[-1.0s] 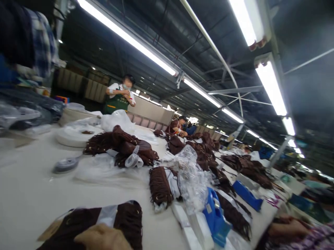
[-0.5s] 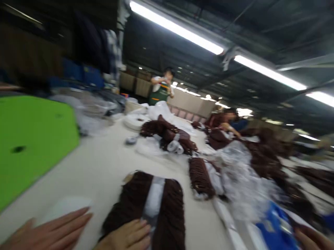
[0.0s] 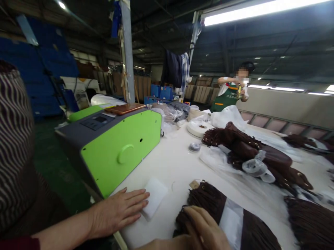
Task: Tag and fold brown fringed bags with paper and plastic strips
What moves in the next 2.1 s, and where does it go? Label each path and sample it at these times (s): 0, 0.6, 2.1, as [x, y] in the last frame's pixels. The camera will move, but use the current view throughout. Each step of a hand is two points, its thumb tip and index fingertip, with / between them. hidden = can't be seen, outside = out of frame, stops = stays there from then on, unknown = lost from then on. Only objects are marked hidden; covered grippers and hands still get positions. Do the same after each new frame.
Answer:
left hand: [136, 213]/[149, 205] [138, 214]/[148, 203] [119, 217]/[111, 221]
right hand: [182, 220]/[173, 205] [157, 192]/[156, 184] [160, 187]/[160, 188]

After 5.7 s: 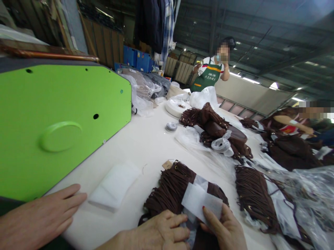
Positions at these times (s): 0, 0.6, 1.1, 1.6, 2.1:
white square paper sheet: [202, 204] [133, 184] [109, 180] [105, 186] [105, 186]
left hand: outside/[187, 246] [68, 222]/[52, 228] [65, 222]/[50, 230] [65, 224]/[48, 231] [62, 223]/[45, 232]
right hand: [203, 205]/[204, 202] [140, 179]/[145, 181] [121, 172]/[127, 173] [127, 173]/[132, 168] [137, 184]/[126, 166]

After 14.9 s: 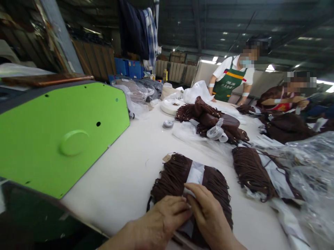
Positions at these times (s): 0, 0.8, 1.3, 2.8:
translucent plastic strip: [192, 189] [191, 208] [184, 234] [192, 213]
left hand: [184, 232]/[198, 217] [175, 234]/[192, 220] [180, 233]/[194, 224] [187, 241]/[196, 227]
right hand: [189, 199]/[181, 188] outside outside outside/[184, 234]

